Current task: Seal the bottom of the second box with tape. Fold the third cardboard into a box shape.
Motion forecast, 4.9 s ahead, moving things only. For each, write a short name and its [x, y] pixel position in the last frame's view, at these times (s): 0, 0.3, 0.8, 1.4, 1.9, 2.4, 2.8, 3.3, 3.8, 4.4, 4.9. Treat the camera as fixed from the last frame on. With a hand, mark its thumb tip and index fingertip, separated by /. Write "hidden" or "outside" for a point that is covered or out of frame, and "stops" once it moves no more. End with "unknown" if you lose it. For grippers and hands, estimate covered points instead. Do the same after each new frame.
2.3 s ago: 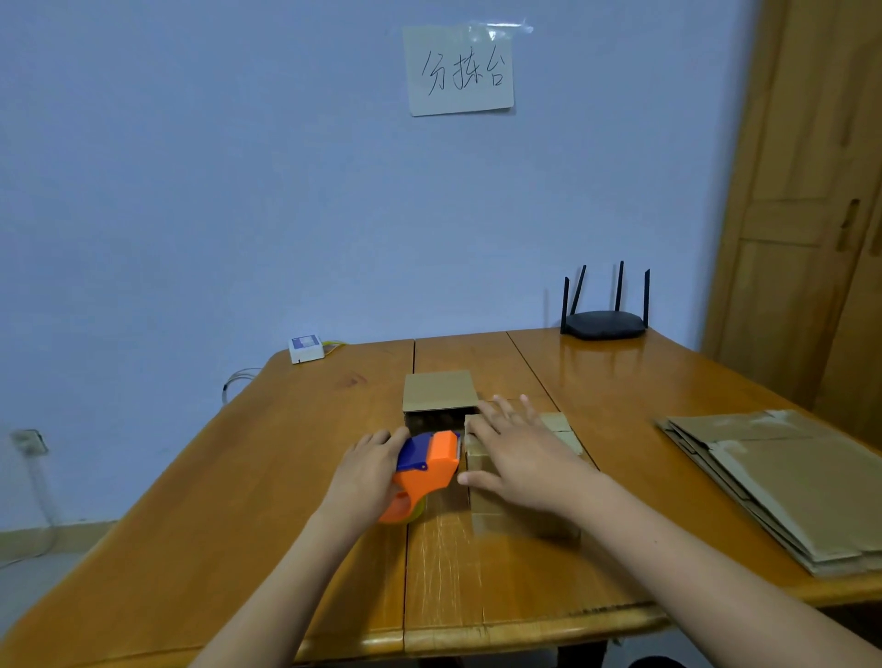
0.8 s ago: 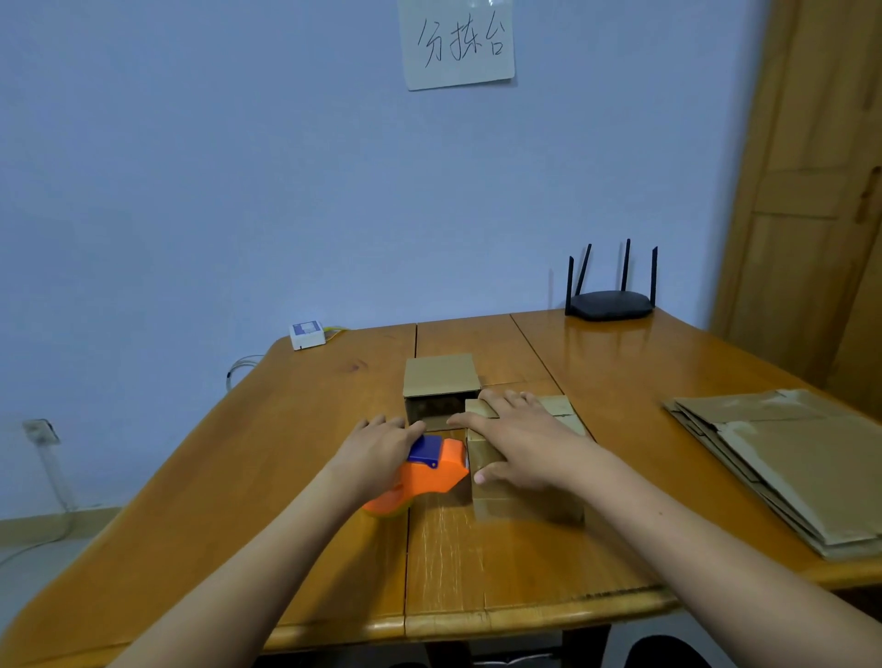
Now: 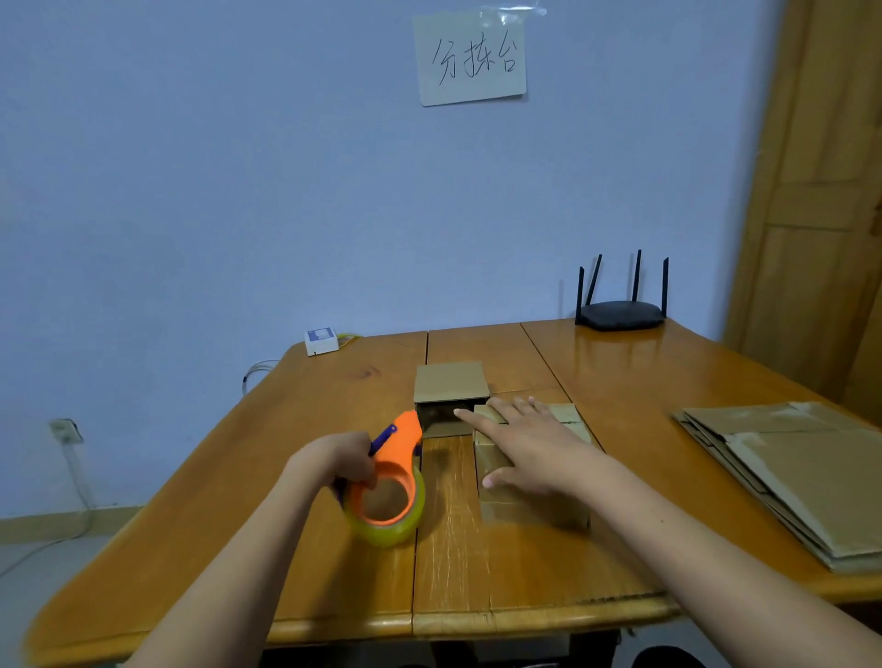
small cardboard box: [532, 466] [531, 465] [533, 467] [530, 465] [558, 446] [558, 424] [533, 393] [516, 385] [512, 393] stops
larger foldable cardboard box: [802, 475] [802, 475] [802, 475] [802, 475] [802, 475] [802, 475] [802, 475] [802, 475] [802, 475] [802, 475] [818, 483]
left hand: [364, 477]/[365, 470] [384, 497]/[371, 476] [492, 404]/[489, 403] [481, 408]/[496, 425] [522, 443]/[502, 423] [564, 442]/[547, 407] [532, 405]/[520, 376] [519, 393]/[505, 369] [591, 375]/[568, 348] [775, 428]/[745, 395] [792, 468]/[758, 437]
right hand: [480, 477]/[457, 401] [480, 477]/[460, 398] [496, 472]/[472, 392] [550, 381]/[547, 343] [587, 429]/[614, 412] [570, 431]/[572, 400] [535, 402]/[539, 378] [523, 391]/[527, 363] [617, 379]/[631, 350] [847, 442]/[872, 427] outside

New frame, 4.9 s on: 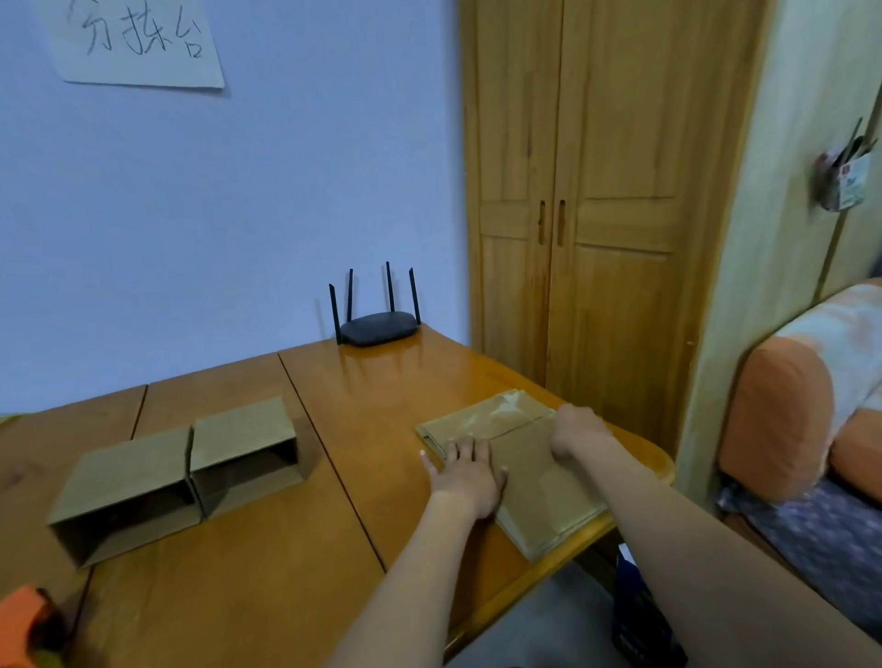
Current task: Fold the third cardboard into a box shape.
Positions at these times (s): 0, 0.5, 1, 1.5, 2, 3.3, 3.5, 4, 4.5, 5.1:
larger foldable cardboard box: [524, 466] [521, 470] [488, 445] [317, 467] [235, 531] [242, 550] [250, 548] [259, 541] [255, 550] [261, 548]
left hand: [503, 460]/[481, 435] [479, 464]/[461, 436] [431, 429]/[395, 389] [235, 453]/[222, 429] [139, 546]/[122, 518] [130, 477]/[181, 471] [136, 465]/[136, 434] [161, 474]/[160, 453] [183, 498]/[111, 449] [185, 501]/[168, 444]
right hand: [562, 437]/[561, 427] [551, 414]/[575, 414] [488, 376]/[505, 367] [324, 389]/[327, 374] [308, 435]/[317, 417] [326, 412]/[290, 423] [325, 413]/[296, 419] [324, 409]/[300, 413] [319, 416]/[298, 427] [302, 443]/[312, 409]

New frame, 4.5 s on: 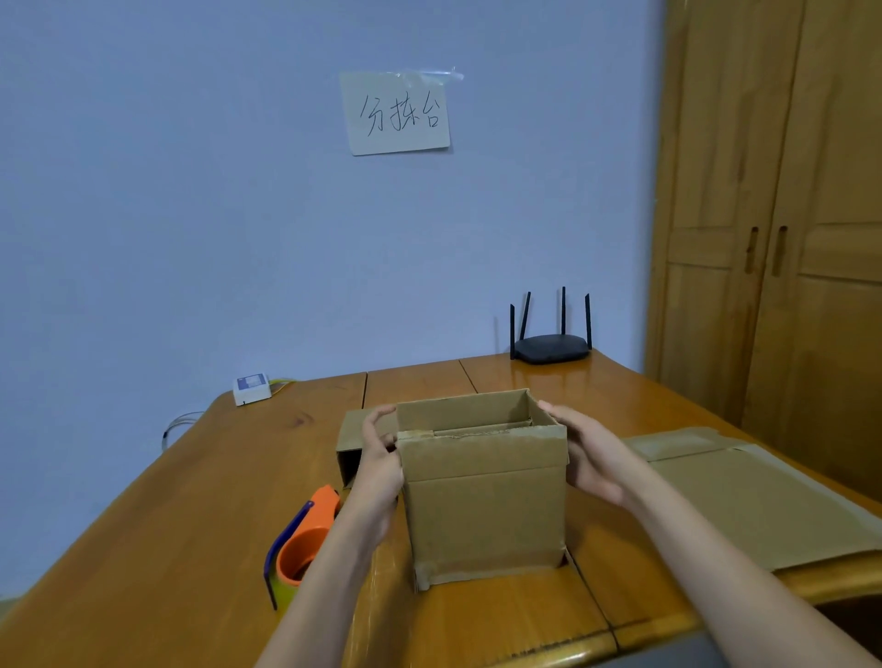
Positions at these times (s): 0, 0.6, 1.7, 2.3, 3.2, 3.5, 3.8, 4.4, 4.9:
larger foldable cardboard box: [484, 496] [487, 496] [477, 501] [482, 502] [483, 504] [485, 503] [472, 504] [471, 505] [466, 526]
left hand: [438, 446]/[396, 403] [449, 445]/[433, 405] [423, 428]/[430, 421] [429, 443]/[431, 425] [417, 436]/[429, 424] [418, 436]/[425, 420] [413, 436]/[417, 423] [411, 442]/[414, 429] [404, 471]/[408, 460]
right hand: [538, 405]/[515, 413] [519, 425]/[519, 402] [522, 425]/[515, 425] [562, 390]/[519, 400] [525, 430]/[511, 413] [536, 413]/[514, 409] [527, 434]/[505, 425] [522, 429]/[503, 418] [510, 452]/[499, 442]

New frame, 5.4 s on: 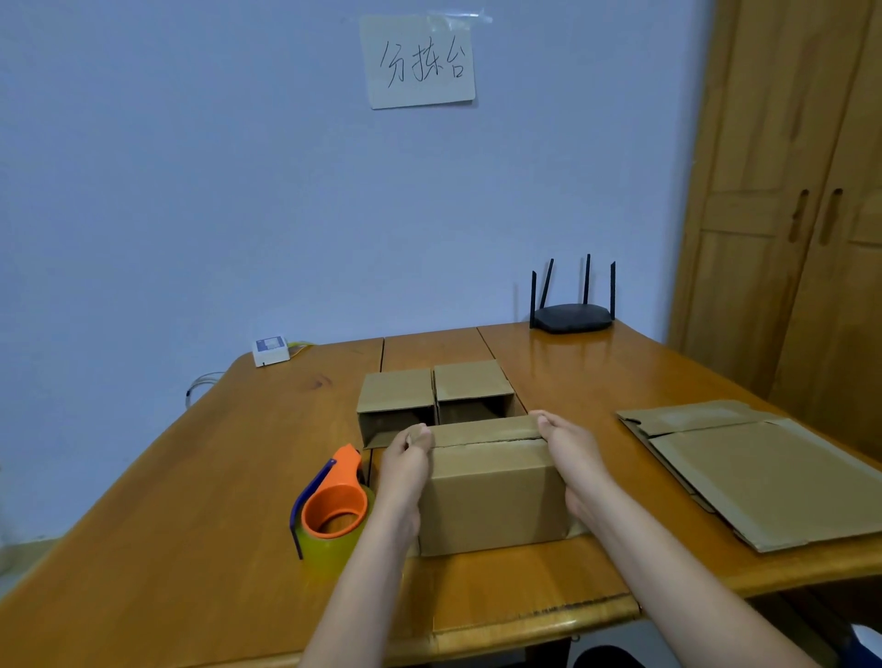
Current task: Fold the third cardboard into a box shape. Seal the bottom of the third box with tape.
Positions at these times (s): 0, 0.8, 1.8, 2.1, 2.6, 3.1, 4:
orange tape dispenser with yellow tape roll: [332, 511] [332, 511] [332, 511] [332, 511] [332, 511] [332, 511] [321, 534]
left hand: [431, 426]/[427, 421] [415, 437]/[432, 428] [418, 437]/[408, 425] [422, 441]/[420, 430] [423, 384]/[406, 371] [312, 386]/[292, 373] [311, 503]/[303, 502]
right hand: [540, 420]/[529, 411] [542, 423]/[528, 412] [541, 421]/[523, 416] [539, 421]/[526, 414] [501, 377]/[510, 373] [357, 382]/[387, 363] [331, 477]/[332, 450]

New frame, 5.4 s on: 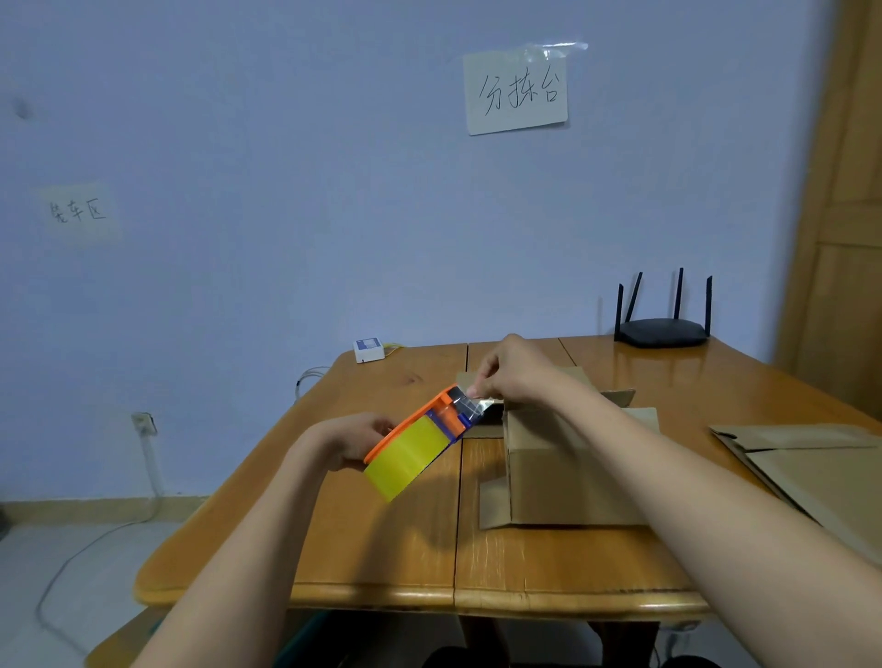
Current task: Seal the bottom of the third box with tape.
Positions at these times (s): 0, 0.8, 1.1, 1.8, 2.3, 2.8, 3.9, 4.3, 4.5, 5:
orange tape dispenser with yellow tape roll: [418, 445] [404, 441] [409, 448] [411, 444] [408, 431] [424, 387] [592, 342] [665, 351] [677, 358] [676, 360]
left hand: [405, 452]/[414, 447] [389, 445]/[408, 440] [384, 440]/[409, 438] [391, 427]/[405, 425] [381, 416]/[391, 408] [388, 383]/[400, 369] [522, 318]/[536, 316] [579, 317]/[586, 316] [593, 325]/[598, 321] [594, 327]/[596, 320]
right hand: [465, 391]/[476, 391] [545, 342]/[559, 346] [548, 365]/[561, 369] [558, 368]/[556, 370] [548, 354]/[553, 366] [573, 366]/[573, 365] [681, 422]/[680, 425] [674, 452]/[678, 462] [665, 464]/[668, 477] [650, 454]/[662, 471]

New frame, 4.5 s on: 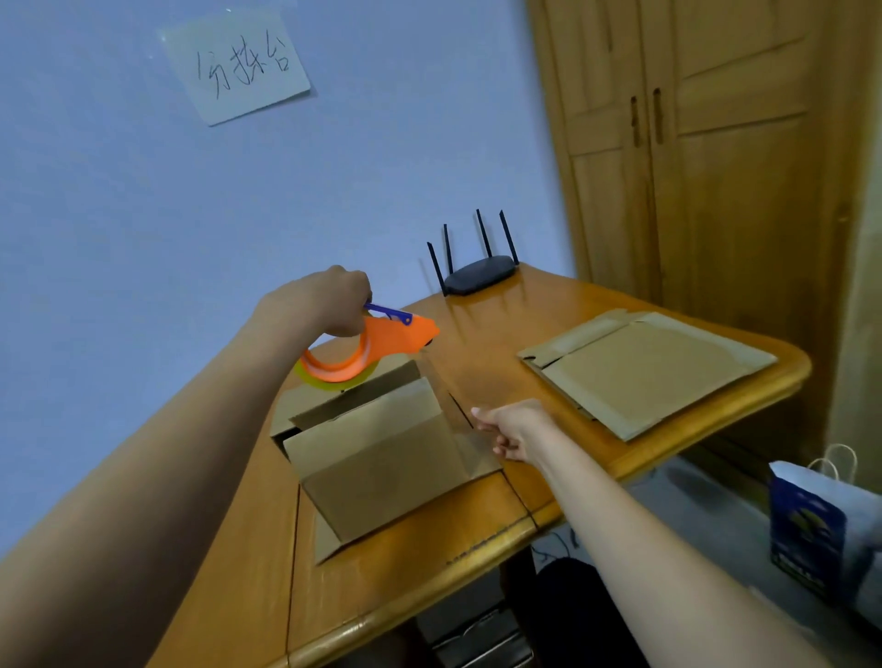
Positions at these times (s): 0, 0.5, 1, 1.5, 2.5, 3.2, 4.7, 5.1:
orange tape dispenser with yellow tape roll: [358, 348] [357, 350] [354, 353] [350, 355] [357, 350] [362, 350] [370, 351] [379, 350]
left hand: [352, 312]/[362, 304] [356, 313]/[362, 303] [353, 318]/[362, 302] [349, 320]/[359, 305] [356, 318]/[369, 301] [358, 318]/[371, 303] [363, 323]/[376, 308] [368, 321]/[381, 309]
right hand: [472, 415]/[480, 425] [459, 411]/[479, 419] [461, 418]/[463, 423] [451, 418]/[459, 433] [454, 404]/[461, 395] [393, 440]/[446, 371] [407, 478]/[431, 441] [394, 479]/[442, 417]

